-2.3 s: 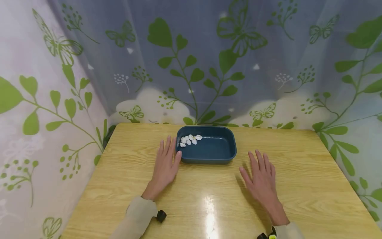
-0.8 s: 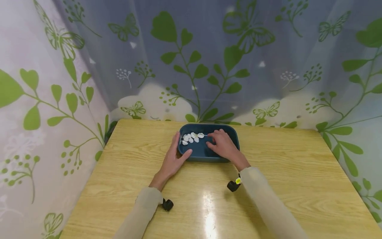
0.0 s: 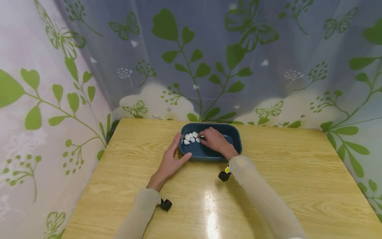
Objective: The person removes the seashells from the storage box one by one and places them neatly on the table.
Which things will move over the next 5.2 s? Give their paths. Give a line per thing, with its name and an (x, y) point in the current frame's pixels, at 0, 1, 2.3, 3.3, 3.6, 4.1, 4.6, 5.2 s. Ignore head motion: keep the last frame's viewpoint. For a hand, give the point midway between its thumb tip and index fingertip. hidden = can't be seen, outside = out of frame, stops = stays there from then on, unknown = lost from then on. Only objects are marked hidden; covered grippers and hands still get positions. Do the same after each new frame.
right hand: (198, 138) (199, 141) (200, 143) (196, 143) (196, 143) stops

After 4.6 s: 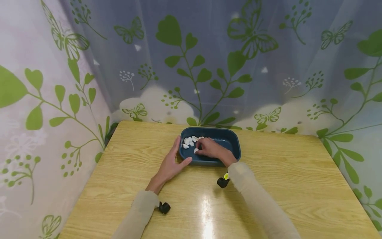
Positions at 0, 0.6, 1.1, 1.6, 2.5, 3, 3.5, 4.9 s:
small white seashell: (196, 151) (196, 151) (197, 150) (197, 152) (197, 153) (199, 152) (204, 150) (201, 182)
right hand: (196, 149) (196, 149) (196, 151) (197, 152) (197, 152) (199, 150) (204, 149) (202, 180)

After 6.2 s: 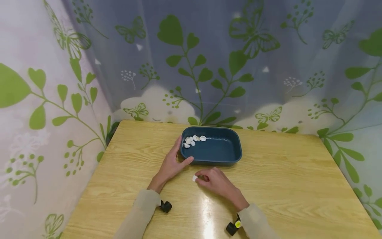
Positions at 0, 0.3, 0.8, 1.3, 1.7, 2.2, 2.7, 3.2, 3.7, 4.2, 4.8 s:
small white seashell: (193, 143) (193, 143) (193, 143) (193, 143) (193, 143) (193, 143) (193, 143) (195, 145) (200, 147) (203, 152) (202, 153)
right hand: (195, 176) (194, 174) (193, 174) (198, 168) (201, 158) (201, 147) (194, 142) (194, 143) (198, 144) (203, 147) (202, 152)

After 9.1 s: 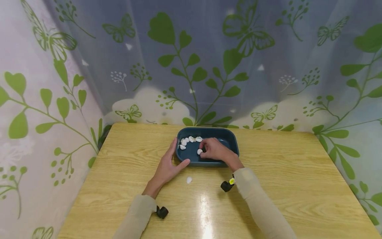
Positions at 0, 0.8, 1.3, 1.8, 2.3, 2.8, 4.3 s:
small white seashell: (200, 151) (202, 152) (201, 160) (202, 171) (200, 182) stops
right hand: (200, 150) (202, 151) (202, 158) (203, 169) (201, 179) (200, 177) (205, 151)

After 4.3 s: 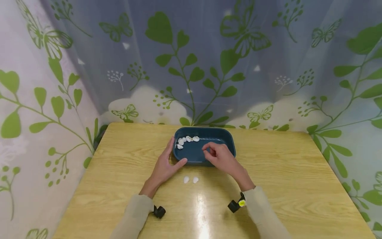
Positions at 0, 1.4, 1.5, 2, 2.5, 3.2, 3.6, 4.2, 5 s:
small white seashell: (196, 139) (196, 139) (196, 139) (199, 141) (199, 145) stops
right hand: (202, 151) (196, 138) (195, 138) (197, 141) (198, 144) stops

